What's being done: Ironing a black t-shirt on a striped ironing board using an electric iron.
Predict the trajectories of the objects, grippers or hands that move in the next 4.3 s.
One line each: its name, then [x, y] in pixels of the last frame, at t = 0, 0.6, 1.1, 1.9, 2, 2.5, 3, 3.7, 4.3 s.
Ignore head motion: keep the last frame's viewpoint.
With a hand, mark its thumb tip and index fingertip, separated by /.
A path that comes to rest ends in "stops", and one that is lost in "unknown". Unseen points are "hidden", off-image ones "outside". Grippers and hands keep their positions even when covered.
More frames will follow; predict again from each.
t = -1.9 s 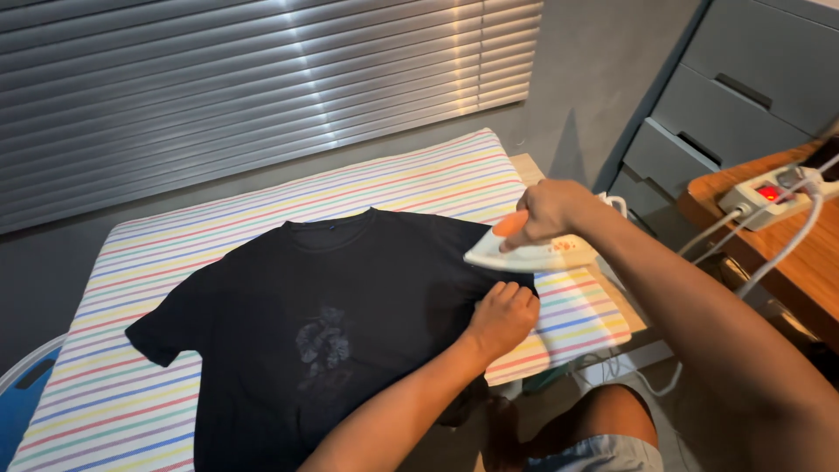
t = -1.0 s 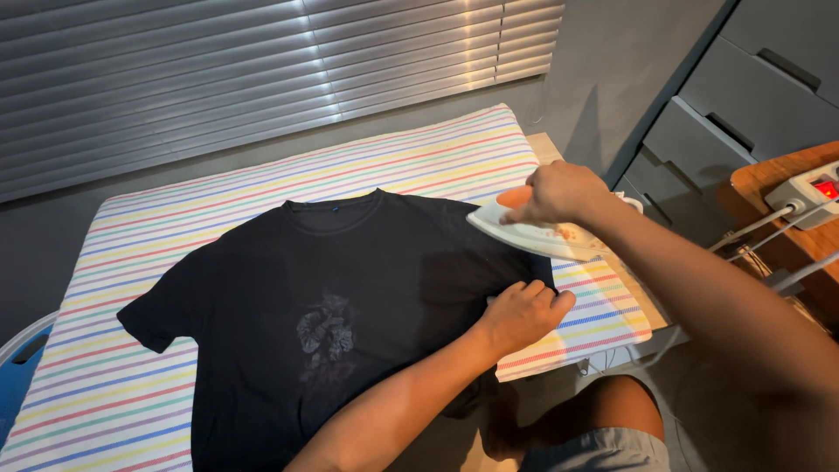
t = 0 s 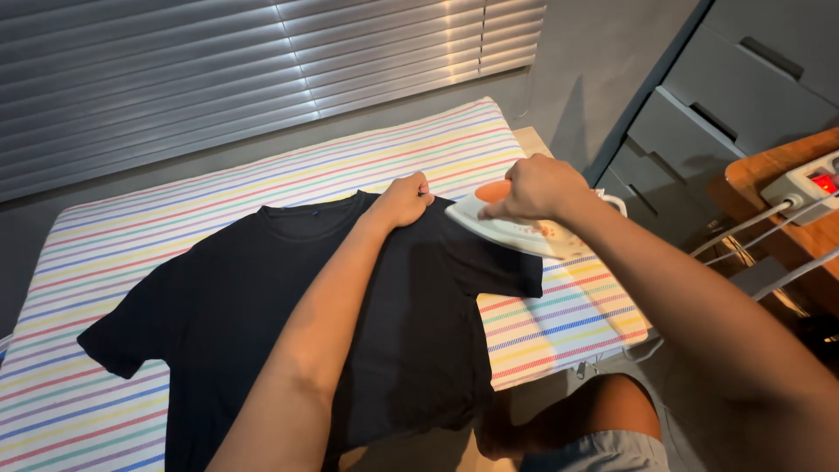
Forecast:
white and orange electric iron: [520, 224] [504, 229] [503, 229] [539, 262] [537, 253] [565, 187] [587, 178] [543, 267] [529, 278]
black t-shirt: [315, 328] [313, 330] [320, 332] [315, 328] [317, 329] [321, 325] [324, 330] [312, 338] [306, 344]
left hand: [433, 198]/[422, 194] [413, 194]/[408, 190] [387, 195]/[377, 196] [387, 191]/[380, 191] [387, 191]/[379, 190] [536, 304]/[531, 297] [542, 301]/[544, 282] [428, 365]/[416, 373] [443, 419]/[430, 418]
right hand: [484, 225]/[522, 205] [475, 226]/[507, 204] [471, 226]/[498, 190] [509, 262]/[540, 232] [506, 250]/[539, 222] [533, 159]/[574, 157] [552, 146]/[602, 146] [520, 276]/[540, 242] [513, 289]/[532, 254]

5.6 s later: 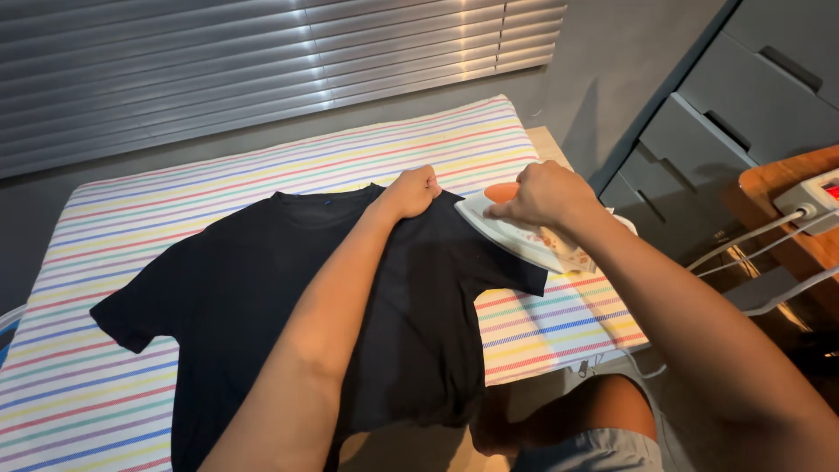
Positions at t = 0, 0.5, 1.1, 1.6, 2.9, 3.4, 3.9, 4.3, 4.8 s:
white and orange electric iron: [524, 233] [580, 193] [605, 103] [580, 109] [646, 142] stops
black t-shirt: [325, 317] [315, 315] [315, 315] [315, 315] [351, 316] outside hidden outside [324, 366]
left hand: [440, 190]/[431, 188] [467, 218]/[463, 198] [503, 262]/[503, 225] [503, 261]/[503, 223] [385, 138]/[371, 134] unknown
right hand: [489, 221]/[531, 208] [540, 180]/[576, 161] [649, 53]/[634, 81] [622, 81]/[599, 87] [549, 222]/[549, 226] [398, 42]/outside unknown

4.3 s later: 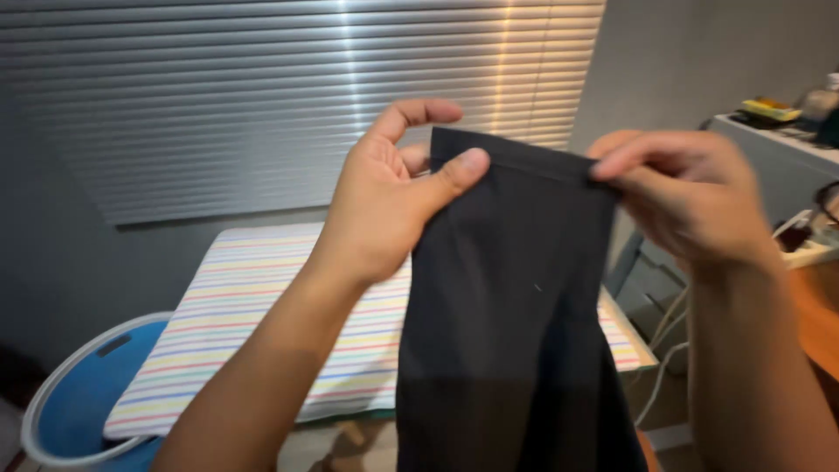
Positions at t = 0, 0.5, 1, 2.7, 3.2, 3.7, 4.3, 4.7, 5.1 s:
white and orange electric iron: [605, 189] [605, 189] [605, 189] [621, 232] hidden hidden [425, 279] [439, 274] [433, 276]
black t-shirt: [511, 321] [425, 297] [420, 340] [417, 354] [410, 348] [417, 348] [407, 355] [399, 355] [399, 354]
left hand: [475, 159]/[460, 113] [367, 122]/[360, 116] [348, 220]/[343, 195] [378, 266]/[363, 274] [361, 321]/[351, 335] [360, 313]/[360, 322] [353, 315]/[340, 311] [344, 313]/[334, 309] [344, 315]/[333, 309]
right hand: [624, 169]/[610, 172] [457, 149]/[454, 139] [500, 265]/[499, 242] [609, 255]/[608, 257] unknown

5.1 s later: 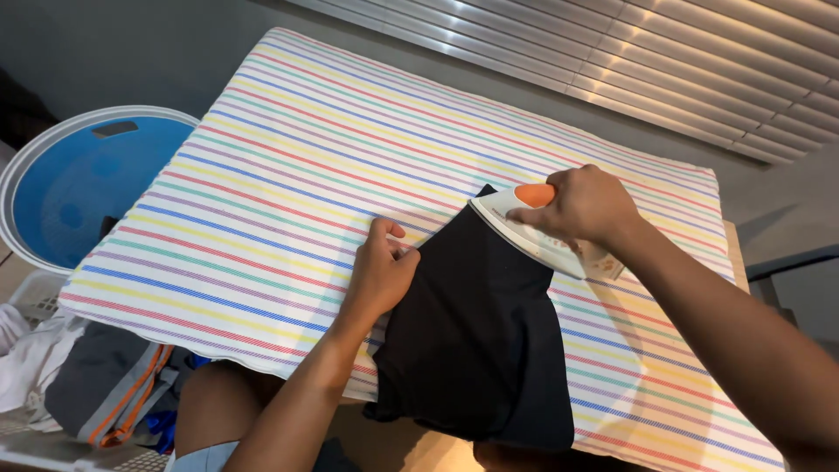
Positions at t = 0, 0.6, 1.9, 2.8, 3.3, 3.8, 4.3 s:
white and orange electric iron: [540, 232] [520, 222] [554, 268] [550, 214] outside outside outside
black t-shirt: [475, 334] [472, 335] [475, 338] [475, 334] [522, 322] stops
left hand: [412, 250]/[398, 234] [407, 248]/[390, 228] [403, 246]/[384, 227] [399, 250]/[378, 231] [544, 258]/[541, 213] [526, 259]/[520, 217] [525, 260]/[518, 217]
right hand: [510, 220]/[549, 209] [495, 219]/[529, 210] [537, 275]/[549, 239] [516, 207]/[556, 195] [838, 196]/outside outside outside

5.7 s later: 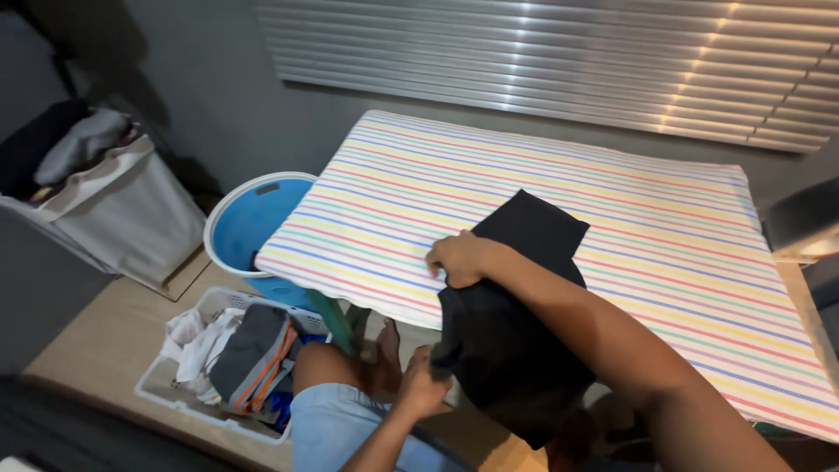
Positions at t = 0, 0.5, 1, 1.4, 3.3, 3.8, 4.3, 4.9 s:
black t-shirt: [514, 321] [501, 338] [579, 267] [608, 255] [439, 236] [466, 233] [502, 255] [508, 255]
left hand: [447, 371]/[433, 350] [409, 295]/[403, 290] [429, 117]/[426, 119] [464, 12]/[436, 17] unknown
right hand: [451, 279]/[431, 276] [562, 199]/[556, 196] outside outside [610, 231]/[617, 234] [673, 161]/[677, 169] [659, 255]/[669, 264] [654, 418]/[652, 415]

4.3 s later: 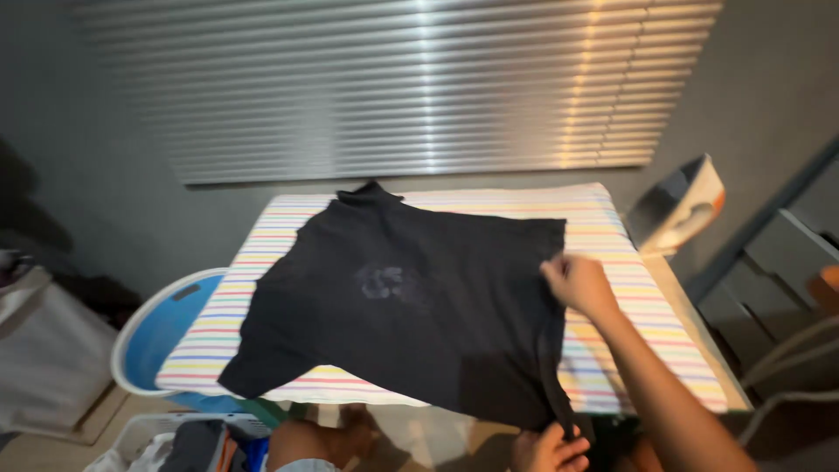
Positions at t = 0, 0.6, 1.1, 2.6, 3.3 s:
black t-shirt: [413, 299] [410, 302] [416, 286] [370, 347] [382, 307]
left hand: [563, 429]/[564, 427] [566, 447]/[552, 459] [497, 395]/[491, 394] unknown
right hand: [543, 267]/[555, 273] [569, 419]/[569, 416] [568, 426]/[564, 427] [606, 471]/[609, 463] [514, 195]/[523, 194]

